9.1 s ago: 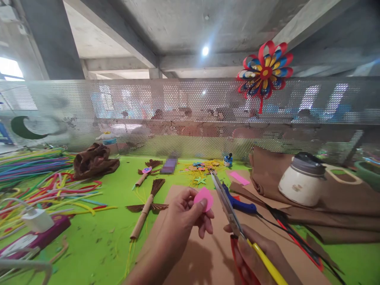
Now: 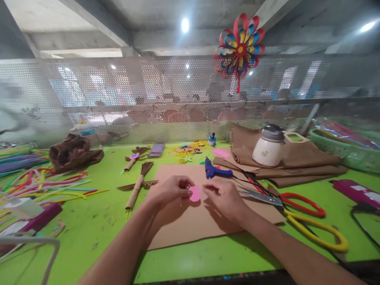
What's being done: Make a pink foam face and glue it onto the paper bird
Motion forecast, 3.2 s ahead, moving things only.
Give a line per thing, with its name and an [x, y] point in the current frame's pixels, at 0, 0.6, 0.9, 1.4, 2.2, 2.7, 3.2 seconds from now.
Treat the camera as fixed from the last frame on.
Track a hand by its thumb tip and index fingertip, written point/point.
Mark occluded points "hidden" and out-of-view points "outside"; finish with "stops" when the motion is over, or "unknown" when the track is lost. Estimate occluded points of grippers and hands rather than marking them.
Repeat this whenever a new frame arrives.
scissors with red and yellow handles: [286, 207] [286, 207] [278, 203] [269, 185] [259, 166] [262, 171] [262, 171]
right hand: [206, 186]/[206, 186] [223, 219]/[223, 206] [263, 196]/[259, 192] unknown

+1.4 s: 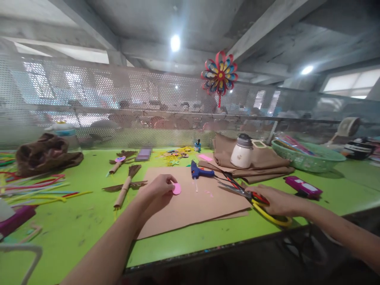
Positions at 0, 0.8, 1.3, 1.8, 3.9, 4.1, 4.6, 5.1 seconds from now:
pink foam circle: [176, 188] [177, 190] [178, 192] [177, 192] [186, 192] [191, 198] [195, 203] [196, 204]
scissors with red and yellow handles: [241, 181] [235, 168] [237, 171] stops
left hand: [178, 185]/[177, 184] [179, 187]/[178, 185] [180, 188]/[179, 187] [180, 189]/[179, 188] [187, 189]/[186, 188] [190, 194]/[190, 193] [192, 196]/[189, 198] [195, 208]/[194, 206]

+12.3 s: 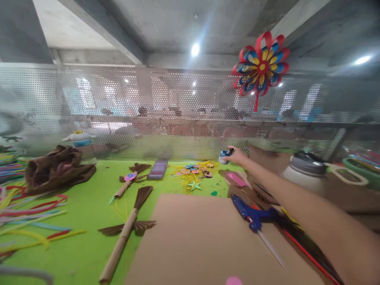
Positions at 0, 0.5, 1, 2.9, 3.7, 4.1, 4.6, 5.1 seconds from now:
small blue paint jar: [224, 158] [240, 236] [242, 240] [246, 248] stops
black marker with blue tip: [230, 152] [257, 231] [259, 233] hidden [284, 279] [282, 279] [281, 281] [281, 282]
right hand: [223, 153]/[223, 150] [246, 244]/[234, 203] [262, 251]/[250, 217] unknown

